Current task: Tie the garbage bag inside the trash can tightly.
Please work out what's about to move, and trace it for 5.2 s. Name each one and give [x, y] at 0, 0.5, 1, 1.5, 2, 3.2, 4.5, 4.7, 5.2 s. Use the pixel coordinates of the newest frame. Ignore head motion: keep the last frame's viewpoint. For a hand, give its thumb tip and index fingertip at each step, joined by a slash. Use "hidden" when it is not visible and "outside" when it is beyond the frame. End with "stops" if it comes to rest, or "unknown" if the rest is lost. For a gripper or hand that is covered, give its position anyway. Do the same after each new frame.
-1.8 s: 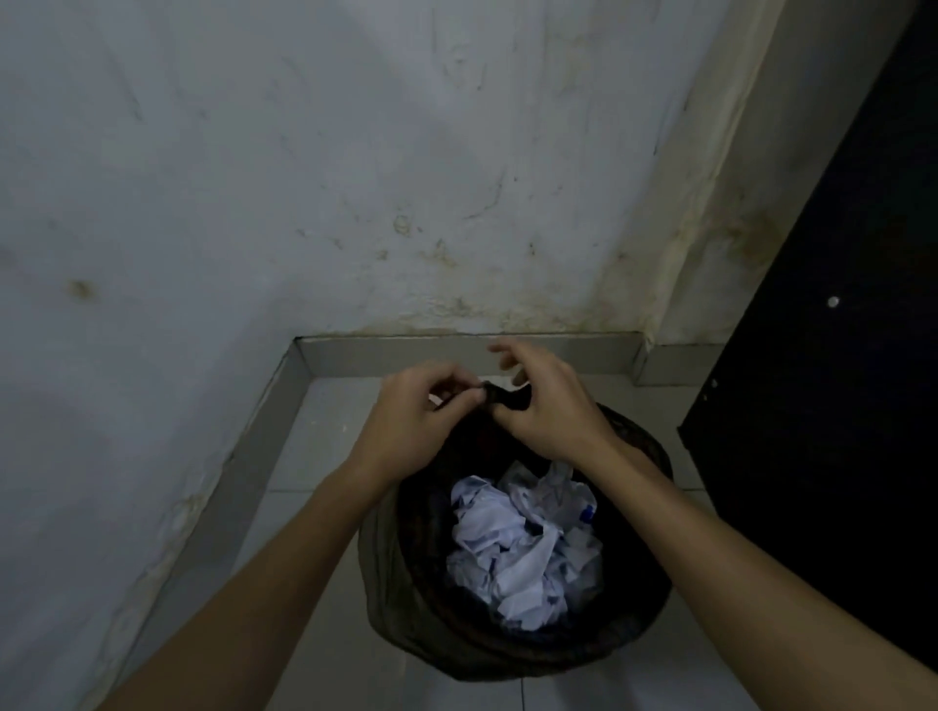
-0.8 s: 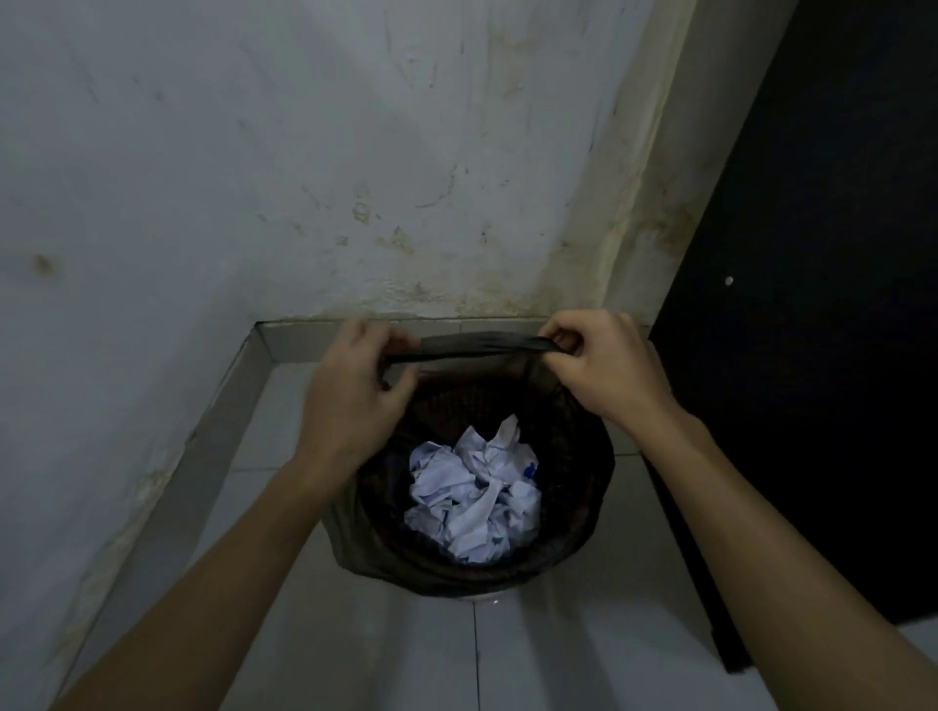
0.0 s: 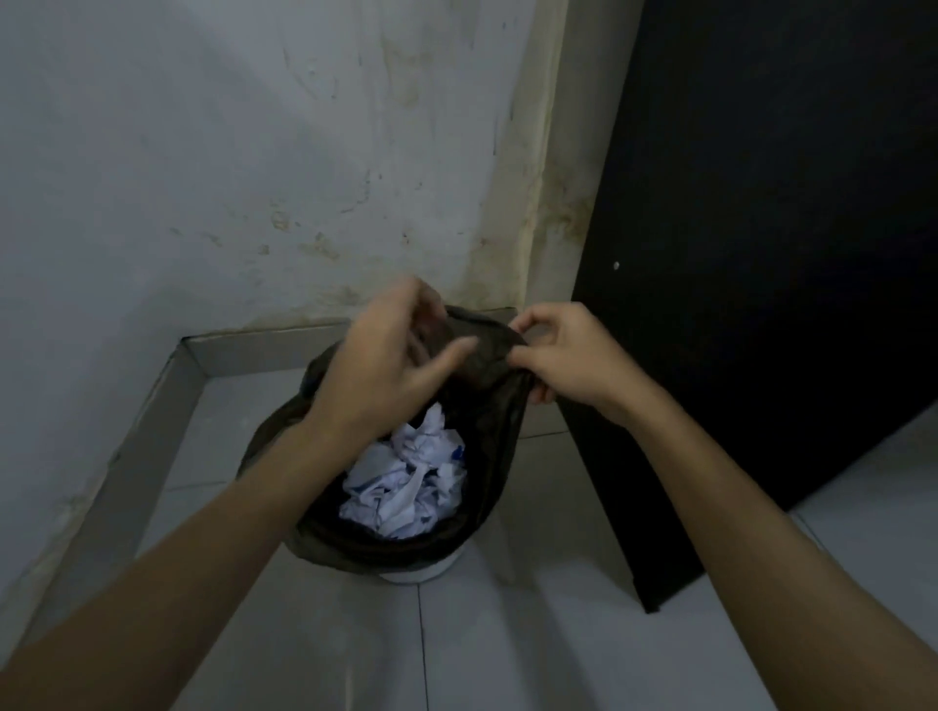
black plastic garbage bag: [403, 454] [396, 443] [401, 458] [397, 488] [385, 474] [391, 465] [318, 453] [320, 443] [354, 465]
left hand: [471, 341]/[440, 319] [449, 377]/[446, 388] [414, 445]/[409, 429] [386, 438]/[386, 425] [277, 473]/[269, 493] [255, 419]/[257, 410] [269, 360]/[269, 366] [282, 351]/[264, 372] [315, 365]/[317, 401]
right hand: [507, 355]/[505, 348] [532, 338]/[530, 326] [489, 367]/[471, 371] [390, 449]/[375, 430] [408, 483]/[434, 480] [392, 367]/[373, 360] [329, 493]/[314, 405] [302, 554]/[297, 434] [324, 372]/[317, 372]

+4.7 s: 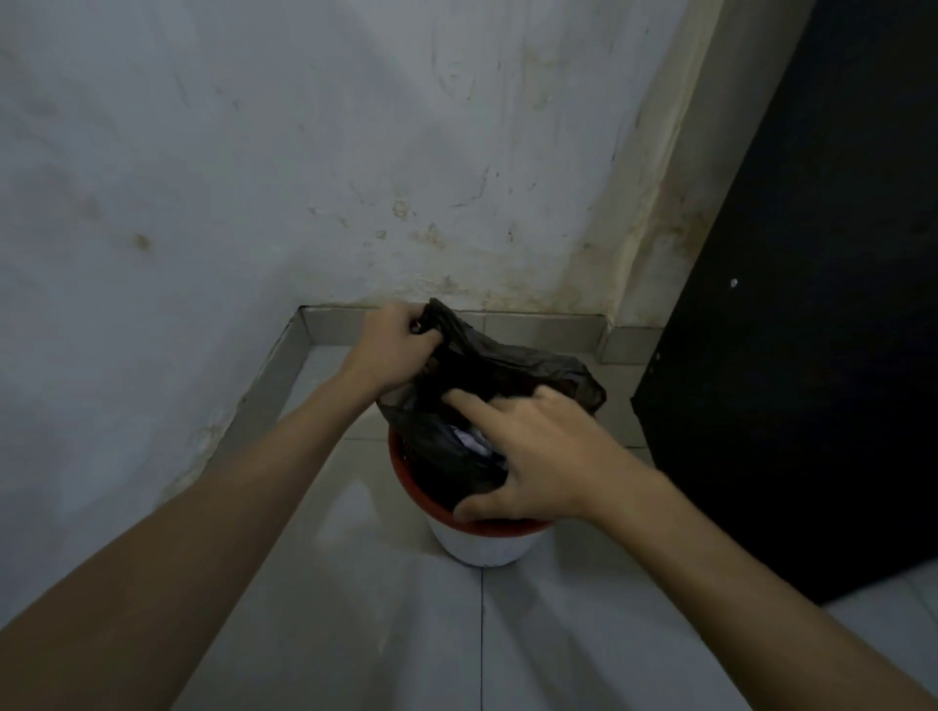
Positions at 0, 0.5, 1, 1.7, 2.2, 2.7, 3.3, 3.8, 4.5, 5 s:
black plastic garbage bag: [466, 410] [500, 433] [503, 432] [492, 420] [507, 432] [498, 433] [503, 443] [518, 463] stops
left hand: [434, 327]/[426, 342] [472, 341]/[468, 373] [480, 348]/[472, 353] [481, 310]/[470, 332] [471, 394]/[450, 326] [497, 370]/[518, 371] [503, 361]/[488, 307] [550, 441]/[530, 416] [530, 424]/[535, 406] [527, 438]/[525, 414]
right hand: [454, 500]/[450, 399] [487, 348]/[479, 347] [533, 388]/[525, 363] [506, 419]/[512, 366] [519, 350]/[541, 378] [536, 330]/[538, 305] [506, 367]/[496, 381] [534, 333]/[541, 372] [493, 425]/[527, 391] [517, 414]/[563, 366]

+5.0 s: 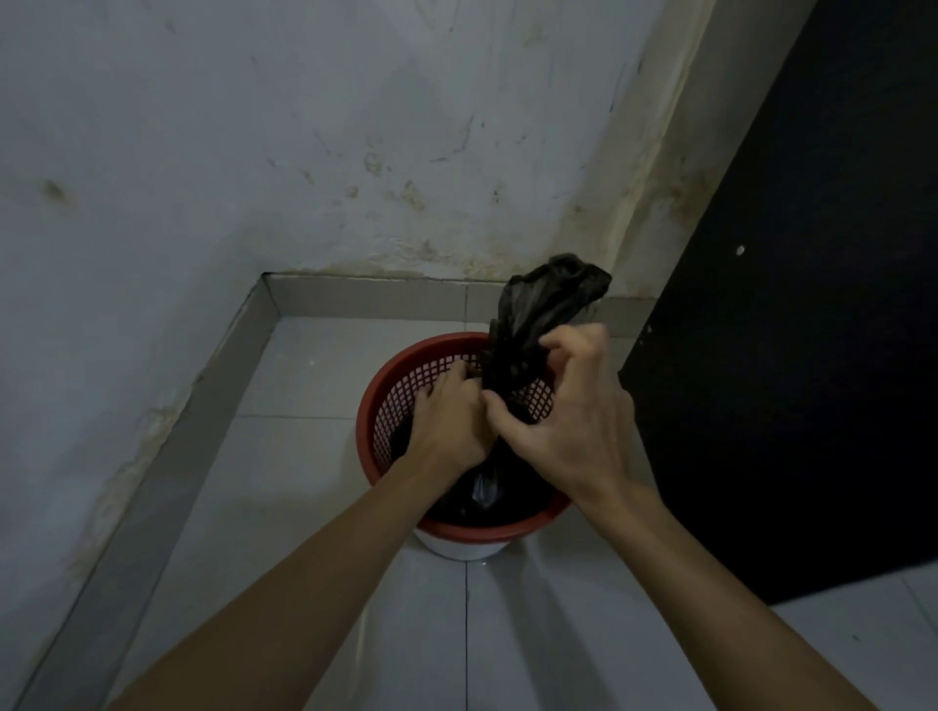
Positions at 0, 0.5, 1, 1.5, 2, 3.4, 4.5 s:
black plastic garbage bag: [495, 447] [508, 447] [509, 446] [497, 456] [487, 461] [481, 439] [471, 439]
left hand: [502, 413]/[501, 387] [493, 407]/[487, 388] [491, 409]/[499, 411] [480, 419]/[481, 397] [493, 427]/[485, 402] [482, 441]/[495, 448] [465, 398]/[467, 422]
right hand: [490, 389]/[542, 337] [500, 377]/[509, 370] [559, 339]/[558, 336] [516, 403]/[503, 381] [503, 401]/[518, 429] [479, 459]/[502, 491] [480, 436]/[504, 479]

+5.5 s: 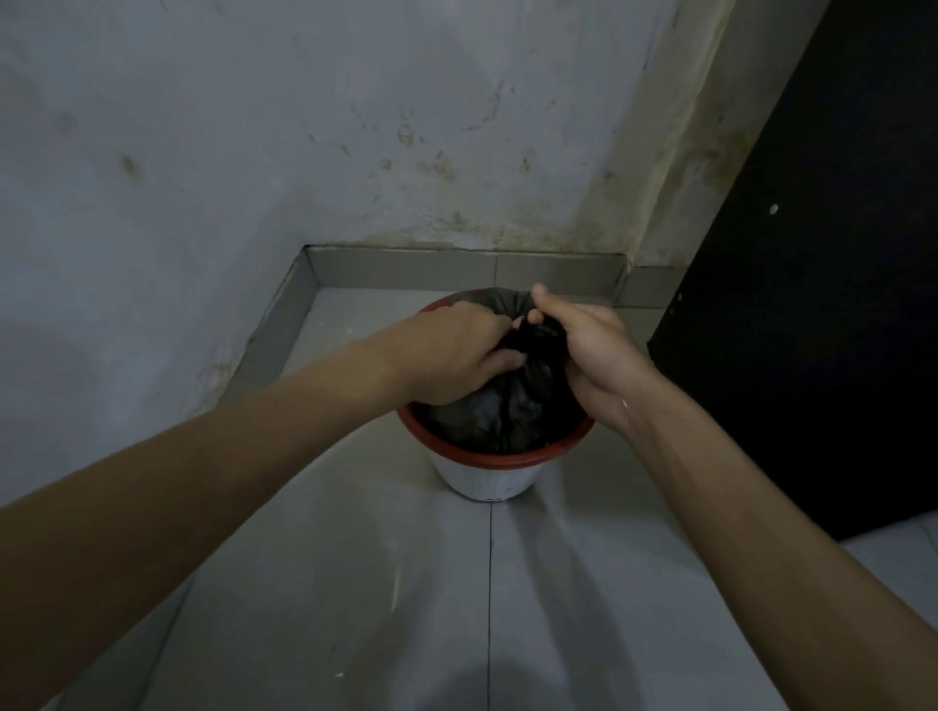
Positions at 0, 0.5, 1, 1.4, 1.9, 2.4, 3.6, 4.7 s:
black plastic garbage bag: [506, 384] [498, 382] [492, 389] [498, 402] [507, 442] [512, 446] [503, 465] [501, 467]
red and white plastic trash can: [495, 396] [495, 396] [495, 396] [499, 407] [512, 437] [508, 449] stops
left hand: [523, 356]/[495, 352] [497, 348]/[488, 365] [507, 362]/[500, 372] [504, 368]/[481, 371] [498, 365]/[491, 371] [502, 366]/[492, 382] [500, 400]/[507, 396] [495, 398]/[496, 384]
right hand: [532, 288]/[525, 321] [496, 354]/[501, 330] [509, 356]/[507, 340] [502, 346]/[494, 338] [497, 342]/[505, 360] [510, 375]/[504, 357] [505, 389]/[494, 403] [508, 395]/[498, 397]

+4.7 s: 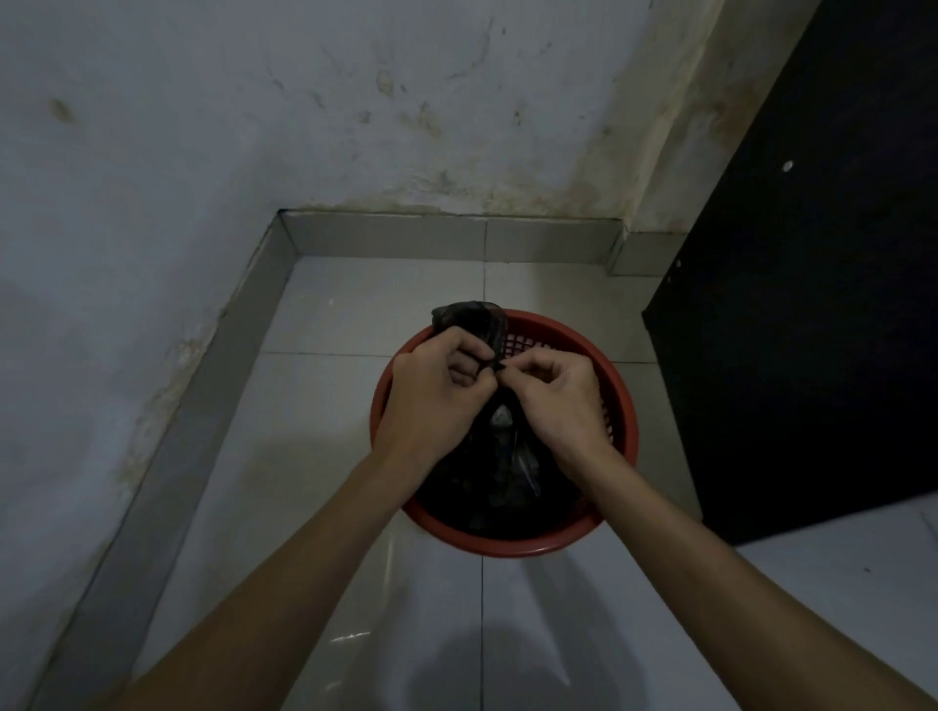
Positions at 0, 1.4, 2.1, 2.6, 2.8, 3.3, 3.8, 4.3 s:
left hand: [488, 374]/[489, 359] [495, 375]/[497, 362] [480, 378]/[483, 391] [481, 370]/[492, 374] [476, 371]/[490, 376] [477, 367]/[475, 397] [484, 373]/[493, 376] [483, 364]/[488, 385]
right hand: [502, 371]/[492, 373] [514, 385]/[526, 371] [497, 389]/[497, 376] [491, 374]/[492, 368] [498, 371]/[494, 370] [500, 374]/[493, 374] [488, 386]/[487, 359] [536, 361]/[523, 342]

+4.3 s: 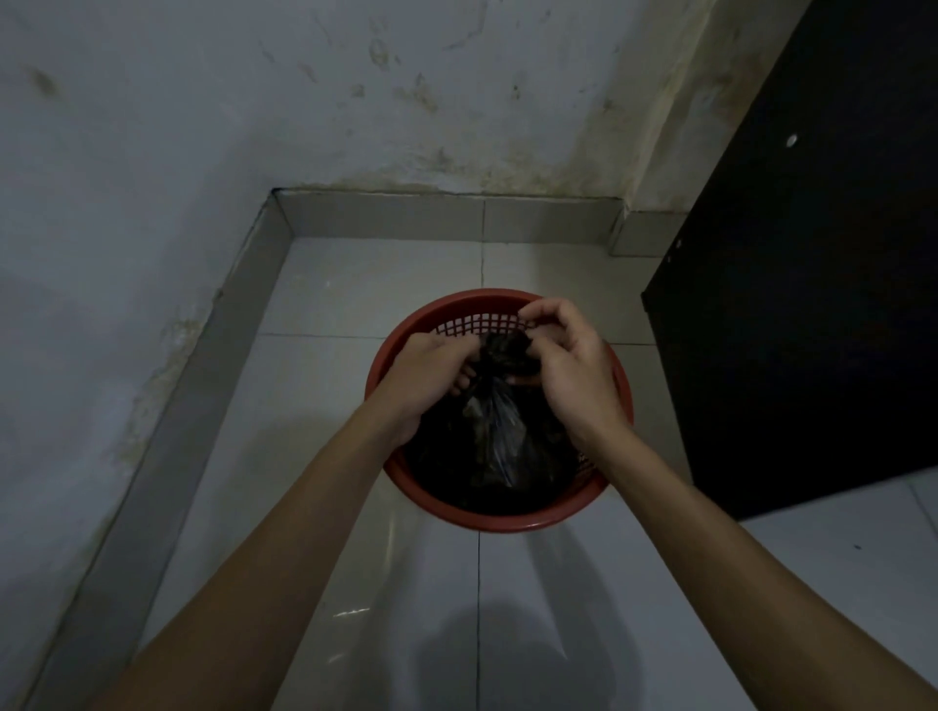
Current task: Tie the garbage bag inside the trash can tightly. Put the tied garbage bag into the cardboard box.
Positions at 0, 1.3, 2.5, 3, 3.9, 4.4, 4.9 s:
left hand: [479, 343]/[484, 364] [510, 370]/[498, 375] unknown
right hand: [532, 340]/[519, 321] [537, 352]/[533, 340] unknown

